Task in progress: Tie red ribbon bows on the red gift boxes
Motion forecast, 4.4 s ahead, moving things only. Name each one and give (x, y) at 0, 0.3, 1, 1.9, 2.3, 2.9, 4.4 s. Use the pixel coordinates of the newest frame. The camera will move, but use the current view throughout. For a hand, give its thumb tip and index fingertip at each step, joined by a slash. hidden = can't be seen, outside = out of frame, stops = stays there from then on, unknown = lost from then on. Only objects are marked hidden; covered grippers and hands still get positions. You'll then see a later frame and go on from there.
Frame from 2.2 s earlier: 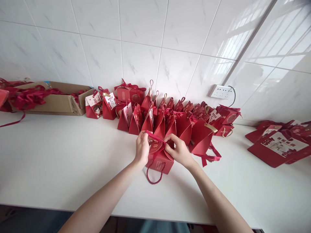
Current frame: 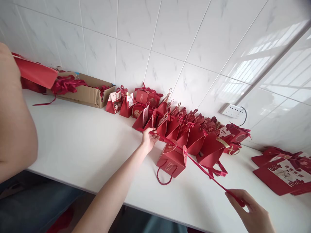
red square gift box with cord handles: (172, 161) (172, 161) (189, 153) (205, 152) (211, 154) (220, 155) (204, 159)
red satin ribbon: (185, 152) (187, 151) (203, 124) (216, 113) (225, 116) (227, 121) (201, 125)
left hand: (153, 126)/(154, 127) (158, 130)/(157, 124) (202, 110)/(196, 119) (208, 110)/(202, 119) (218, 121)/(215, 129) (230, 129)/(224, 138) (212, 119)/(217, 121)
right hand: (227, 193)/(229, 196) (251, 190)/(253, 189) (211, 118)/(211, 119) (235, 115)/(231, 122) (237, 115)/(232, 121) (234, 118)/(241, 106) (204, 129)/(199, 122)

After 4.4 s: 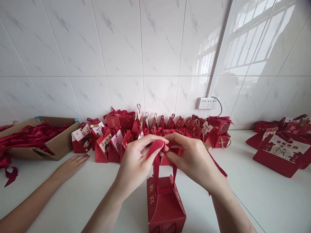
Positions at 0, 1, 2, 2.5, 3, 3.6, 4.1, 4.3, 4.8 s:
red square gift box with cord handles: (165, 206) (164, 198) (166, 192) (165, 191) (166, 190) outside outside stops
red satin ribbon: (159, 149) (164, 142) (167, 177) (164, 177) (166, 179) (170, 222) (167, 211) stops
left hand: (164, 141)/(172, 140) (146, 140)/(149, 139) (133, 180)/(131, 168) (152, 177)/(147, 184) (152, 183)/(142, 188) outside (87, 152)/(85, 159) (86, 155)/(84, 160) (89, 161)/(86, 166)
right hand: (166, 150)/(158, 144) (184, 133)/(189, 121) (209, 180)/(208, 177) (180, 175)/(184, 187) (183, 183)/(186, 191) (185, 220)/(173, 225) (173, 210)/(167, 216) stops

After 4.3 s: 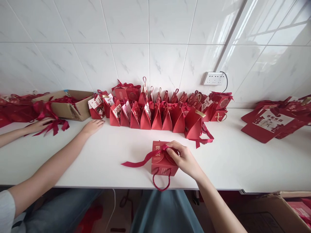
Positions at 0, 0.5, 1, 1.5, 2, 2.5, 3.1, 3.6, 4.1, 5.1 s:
left hand: (103, 117)/(103, 120) (106, 122)/(105, 125) (155, 156)/(158, 159) (163, 142)/(163, 147) (163, 137)/(163, 142) (162, 139)/(163, 141) (151, 152)/(148, 157) (155, 150)/(151, 156) (151, 153)/(156, 154) (162, 141)/(161, 144)

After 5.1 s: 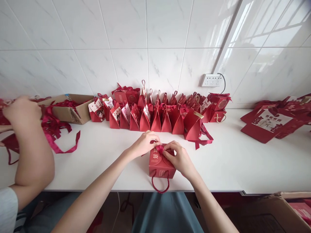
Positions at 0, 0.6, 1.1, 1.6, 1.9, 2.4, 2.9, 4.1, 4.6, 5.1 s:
red satin ribbon: (160, 149) (164, 149) (164, 147) (164, 148) (163, 149) (161, 152) (160, 153) (157, 152) stops
left hand: (161, 143)/(160, 146) (162, 152)/(164, 152) (162, 148)/(164, 151) (163, 145)/(163, 155) (161, 144)/(164, 151) (155, 146)/(158, 154) (154, 150)/(152, 157) (154, 150)/(154, 154) (153, 151)/(154, 157) (149, 150)/(149, 153)
right hand: (164, 150)/(163, 153) (166, 149)/(166, 151) (166, 148)/(166, 151) (169, 149)/(168, 150) (166, 151)/(165, 152) (174, 149)/(169, 152) (171, 149)/(177, 161) (161, 153)/(156, 153) (161, 153)/(158, 154) (163, 152)/(161, 150)

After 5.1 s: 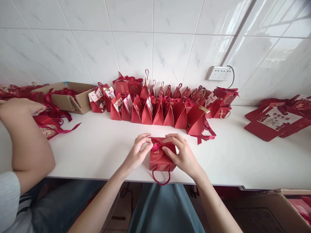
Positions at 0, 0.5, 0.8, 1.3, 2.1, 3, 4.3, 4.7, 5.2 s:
red satin ribbon: (157, 146) (163, 145) (163, 145) (163, 145) (164, 146) stops
left hand: (151, 143)/(151, 146) (157, 144)/(151, 152) (157, 145)/(152, 151) (156, 145)/(150, 152) (155, 145)/(147, 151) (156, 145)/(148, 153) (159, 145)/(162, 147) (154, 138)/(156, 133) (160, 133)/(158, 137)
right hand: (166, 145)/(164, 143) (170, 144)/(176, 153) (171, 143)/(175, 152) (172, 146)/(175, 151) (172, 152)/(176, 154) (175, 145)/(179, 155) (175, 135)/(174, 143) (168, 134)/(170, 142) (167, 134)/(168, 139)

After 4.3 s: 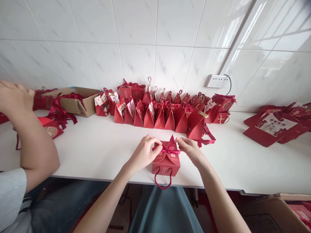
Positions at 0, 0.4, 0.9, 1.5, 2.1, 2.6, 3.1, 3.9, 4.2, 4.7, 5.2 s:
red square gift box with cord handles: (166, 159) (166, 159) (166, 158) (165, 159) (162, 162) (163, 159) (165, 164) (168, 162) (169, 161) (171, 164) (179, 177)
red satin ribbon: (168, 150) (166, 149) (166, 149) (165, 150) (163, 151) (163, 150) (164, 154) (167, 154) (169, 155) (170, 161) (180, 176)
left hand: (161, 146)/(163, 148) (156, 140)/(158, 135) (161, 135)/(159, 139) (165, 137)/(163, 140) (163, 143)/(159, 144) (159, 144)/(156, 144) (153, 169)/(151, 169) (161, 152)/(165, 144) (166, 159)/(161, 142) (160, 154)/(158, 157) (172, 170)/(166, 175)
right hand: (175, 137)/(174, 145) (169, 136)/(171, 143) (168, 135)/(169, 141) (166, 137)/(167, 142) (164, 140)/(167, 145) (172, 134)/(172, 139) (183, 174)/(183, 161) (172, 174)/(181, 145) (174, 176)/(181, 145) (176, 181)/(187, 146) (185, 200)/(195, 152)

